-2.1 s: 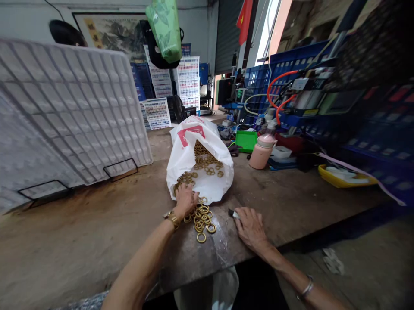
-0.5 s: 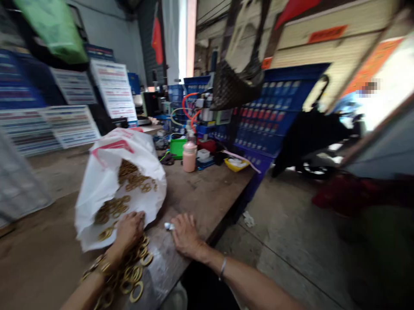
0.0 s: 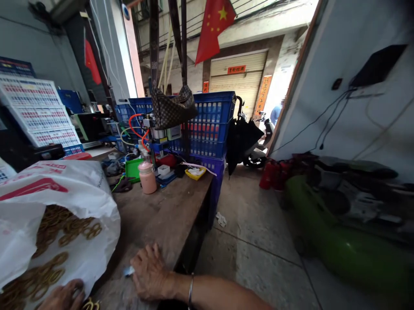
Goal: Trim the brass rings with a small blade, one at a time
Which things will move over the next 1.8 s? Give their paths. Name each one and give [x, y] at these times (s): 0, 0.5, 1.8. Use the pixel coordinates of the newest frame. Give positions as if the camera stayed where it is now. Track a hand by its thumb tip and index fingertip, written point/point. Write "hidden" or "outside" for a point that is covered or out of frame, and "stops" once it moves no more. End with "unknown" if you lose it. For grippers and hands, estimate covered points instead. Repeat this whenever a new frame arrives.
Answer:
right hand: [133, 280]/[134, 267] [136, 276]/[131, 267] [139, 268]/[132, 266]

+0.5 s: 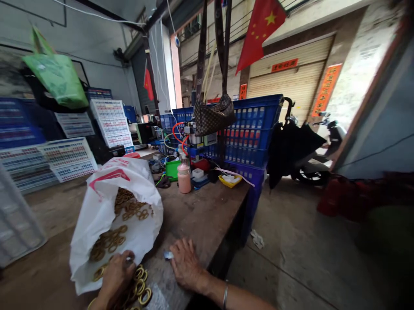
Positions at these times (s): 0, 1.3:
pile of brass rings: [133, 291] outside
left hand: [131, 261]/[133, 258] outside

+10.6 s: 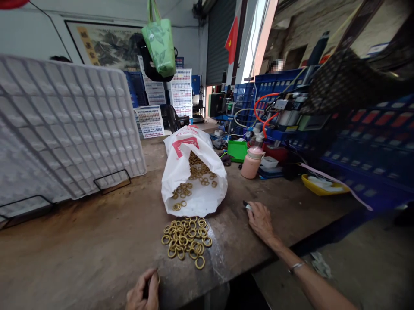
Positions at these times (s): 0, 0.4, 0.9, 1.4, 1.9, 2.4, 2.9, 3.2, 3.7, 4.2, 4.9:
small blade with taped handle: [247, 206] [252, 211] [206, 258] [200, 261] [202, 250] [198, 248] [198, 247] [197, 247] [191, 258] [189, 261] [202, 259]
brass ring: [157, 278] [166, 263] [184, 256] [190, 256] [190, 257] [187, 262] [188, 260] [188, 260] [186, 259] [185, 264] [172, 262]
left hand: [155, 273]/[155, 269] [165, 254]/[166, 253] [184, 251]/[180, 245] [188, 250]/[188, 250] [186, 253]/[188, 250] [185, 257]/[187, 257] [187, 259]/[190, 266] [186, 259]/[189, 268] [185, 260]/[188, 270] [186, 267]/[188, 278] [170, 261]/[170, 259]
right hand: [250, 209]/[247, 204] [251, 214]/[248, 206] [199, 257]/[194, 245] [194, 262]/[187, 251] [192, 248]/[189, 252] [188, 248]/[192, 257] [189, 245]/[192, 255] [187, 245]/[190, 255] [195, 261]/[187, 260] [196, 259]/[190, 260] [202, 263]/[200, 254]

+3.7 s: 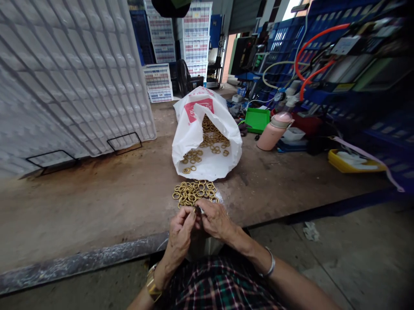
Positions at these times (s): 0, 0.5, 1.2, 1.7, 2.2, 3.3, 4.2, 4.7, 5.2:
small blade with taped handle: [199, 211] [198, 213] [209, 214] [215, 205] [210, 205] [204, 213] [213, 200] stops
brass ring: [195, 211] [195, 214] [183, 212] hidden hidden hidden hidden hidden hidden
brass ring: hidden hidden [199, 211] [199, 211] [201, 212] [199, 213] [188, 215] hidden hidden
left hand: [195, 212]/[197, 219] [196, 217]/[197, 225] [181, 211]/[181, 210] [198, 216]/[196, 214] [202, 215]/[203, 215] [197, 212]/[198, 219] [189, 214]/[191, 220] [190, 215]/[191, 220] [198, 217]/[202, 208]
right hand: [203, 214]/[196, 212] [203, 213]/[198, 213] [208, 216]/[207, 210] [209, 209]/[209, 210] [200, 207]/[203, 212] [204, 214]/[200, 217] [216, 203]/[210, 199] [211, 205]/[207, 202] [203, 208]/[203, 207]

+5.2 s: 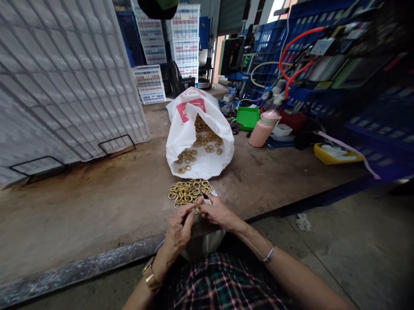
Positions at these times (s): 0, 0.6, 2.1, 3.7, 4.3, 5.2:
brass ring: [197, 210] [195, 213] [191, 217] hidden hidden hidden
left hand: [194, 215]/[197, 206] [195, 209]/[196, 216] [189, 214]/[188, 223] [191, 213]/[192, 210] [191, 216]/[191, 216] [189, 214]/[192, 222]
right hand: [198, 206]/[198, 205] [195, 205]/[199, 212] [208, 203]/[202, 202] [193, 210]/[195, 206] unknown

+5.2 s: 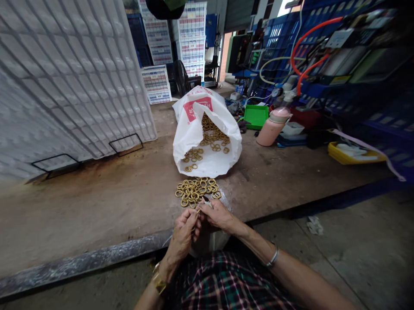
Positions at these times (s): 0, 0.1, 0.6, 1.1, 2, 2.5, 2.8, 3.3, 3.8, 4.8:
small blade with taped handle: [208, 202] [209, 201] [201, 212] [216, 197] [212, 202] [210, 203] [208, 204] [208, 202] [202, 213] [201, 209]
brass ring: [197, 211] [198, 210] [196, 209] [186, 210] hidden hidden hidden hidden hidden hidden
brass ring: hidden hidden hidden [206, 204] [205, 208] [201, 210] [199, 210] [199, 210] [197, 208] [179, 211]
left hand: [196, 211]/[199, 219] [196, 211]/[198, 219] [196, 211]/[196, 220] [185, 209]/[187, 217] [193, 210]/[192, 216] [202, 211]/[204, 212] [203, 211]/[202, 216] [198, 212]/[198, 219] [196, 210]/[194, 216] [178, 205]/[178, 211]
right hand: [199, 204]/[201, 213] [201, 204]/[201, 212] [208, 217]/[199, 214] [218, 203]/[212, 199] [206, 204]/[206, 206] unknown

